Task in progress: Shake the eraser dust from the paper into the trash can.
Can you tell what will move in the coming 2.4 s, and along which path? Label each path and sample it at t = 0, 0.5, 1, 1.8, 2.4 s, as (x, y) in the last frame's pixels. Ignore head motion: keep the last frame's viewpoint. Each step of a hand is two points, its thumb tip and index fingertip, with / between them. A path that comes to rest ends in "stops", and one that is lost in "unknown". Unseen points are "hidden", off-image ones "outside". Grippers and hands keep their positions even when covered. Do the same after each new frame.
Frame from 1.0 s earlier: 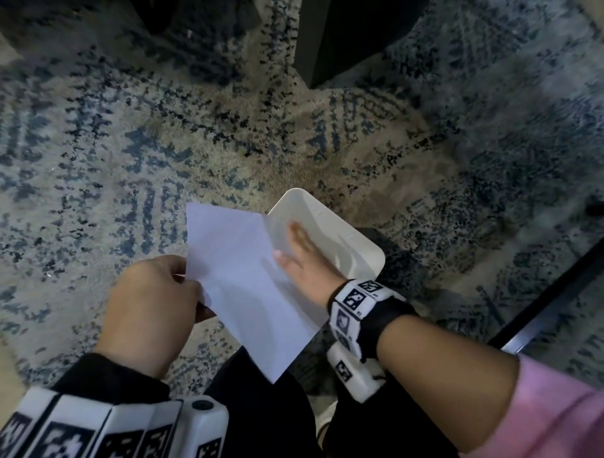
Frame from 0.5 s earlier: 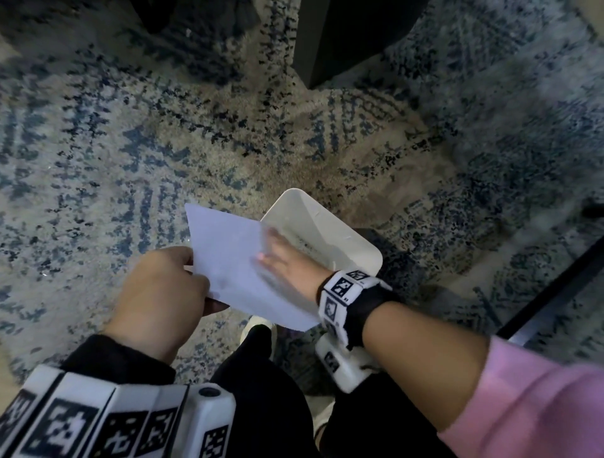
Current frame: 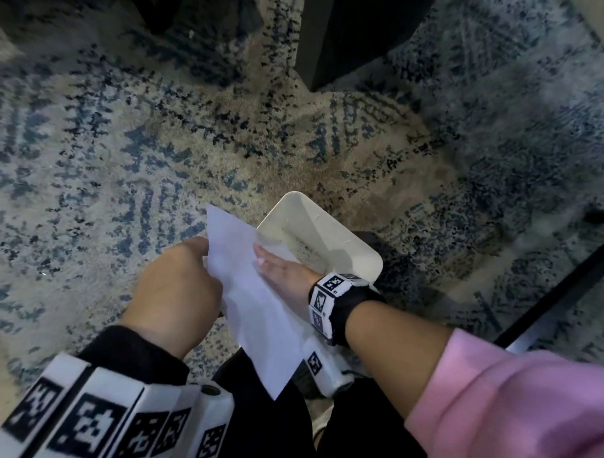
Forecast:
white sheet of paper: (258, 298) (258, 295) (251, 276) (250, 274) (244, 284)
left hand: (210, 282)/(236, 258) (207, 284)/(235, 256) (205, 286)/(226, 262) (202, 278)/(231, 257) (192, 286)/(221, 267)
right hand: (261, 264)/(263, 257) (265, 268)/(272, 270) (235, 278)/(241, 247) (286, 288)/(297, 270) (257, 264)/(262, 255)

